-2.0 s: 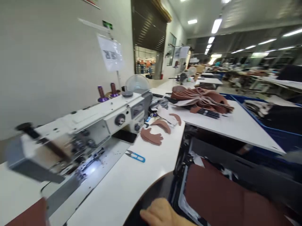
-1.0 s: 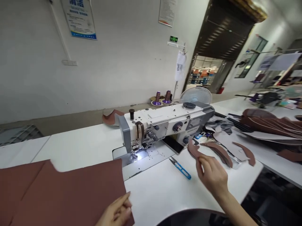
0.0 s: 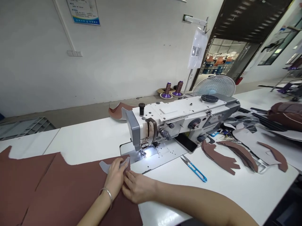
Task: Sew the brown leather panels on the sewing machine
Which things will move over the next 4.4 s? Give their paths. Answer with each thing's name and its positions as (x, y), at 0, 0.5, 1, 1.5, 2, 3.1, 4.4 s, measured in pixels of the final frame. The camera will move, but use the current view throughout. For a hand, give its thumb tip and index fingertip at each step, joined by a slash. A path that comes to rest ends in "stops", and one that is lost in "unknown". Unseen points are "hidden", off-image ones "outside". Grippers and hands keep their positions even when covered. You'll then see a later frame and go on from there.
large brown leather panel: (78, 195) (101, 191) (110, 185) (106, 189) (108, 184) (110, 173) (105, 164)
curved brown leather strip with gray backing: (115, 167) (127, 167) (130, 165) (130, 167) (131, 165) (133, 160) (140, 159)
left hand: (121, 168)/(128, 162) (136, 163)/(141, 158) (140, 163)/(144, 157) (138, 164)/(142, 160) (138, 161)/(143, 158) (142, 158)/(143, 159) (139, 159)/(142, 156)
right hand: (125, 191)/(123, 184) (145, 182)/(142, 178) (148, 180)/(147, 177) unknown

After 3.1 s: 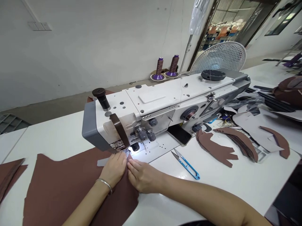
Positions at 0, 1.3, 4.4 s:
large brown leather panel: (75, 188) (71, 175) hidden
curved brown leather strip with gray backing: (115, 161) (125, 157) hidden

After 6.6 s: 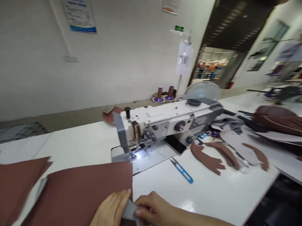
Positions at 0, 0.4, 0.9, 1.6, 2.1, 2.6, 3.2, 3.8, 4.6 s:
large brown leather panel: (80, 195) (68, 215) (78, 202) (93, 192) (95, 190) (93, 195) (95, 194) (98, 184) (98, 178)
curved brown leather strip with gray backing: (37, 196) (16, 214) (33, 198) (50, 194) (53, 192) (47, 200) (52, 195) (59, 181) (64, 173)
curved brown leather strip with gray backing: (132, 212) (120, 173) (120, 169) (125, 167) (125, 166) (124, 168) (130, 168) (131, 162) (131, 159)
left hand: (116, 207)/(127, 193) (123, 176)/(126, 168) (124, 172)/(127, 164) (127, 170)/(131, 164) (127, 166)/(132, 161) (130, 167)/(132, 160) (132, 173)/(134, 172) (129, 165)/(134, 163) (127, 163)/(131, 160)
right hand: (135, 216)/(135, 215) (128, 213)/(121, 203) (128, 188)/(123, 180) (133, 184)/(130, 176) (135, 181)/(132, 173) (135, 177)/(133, 173) (137, 186)/(137, 185) (137, 178)/(137, 177) (138, 177)/(135, 173)

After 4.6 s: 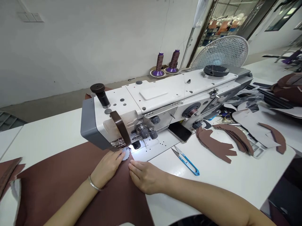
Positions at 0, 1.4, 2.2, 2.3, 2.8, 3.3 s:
large brown leather panel: (78, 188) (74, 172) (68, 165) (67, 162) (68, 155) (66, 153)
curved brown leather strip with gray backing: (12, 200) (26, 176) (30, 160) (33, 156) (36, 151) (34, 150)
left hand: (120, 159)/(125, 154) (123, 153)/(126, 149) (119, 153)/(122, 153) (118, 153)/(121, 155) (116, 150)/(119, 150) (115, 150)/(117, 150)
right hand: (133, 178)/(130, 172) (131, 176)/(128, 169) (126, 181)/(122, 173) (125, 180)/(121, 171) (123, 172)/(120, 164) (122, 170)/(119, 161)

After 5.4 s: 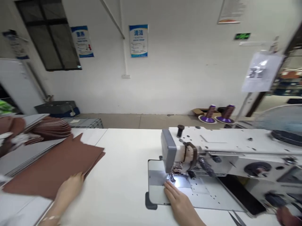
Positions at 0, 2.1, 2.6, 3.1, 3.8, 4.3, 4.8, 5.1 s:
large brown leather panel: hidden hidden (162, 200) (139, 198) (145, 193) (156, 194) (153, 194) (152, 194)
curved brown leather strip with gray backing: (289, 218) outside outside (155, 176) (166, 183) (171, 184) (173, 187) (173, 187)
right hand: (173, 196)/(163, 188) outside outside outside (175, 214)/(172, 205) (178, 213)/(175, 206) (180, 211)/(179, 212) (179, 212)/(179, 212)

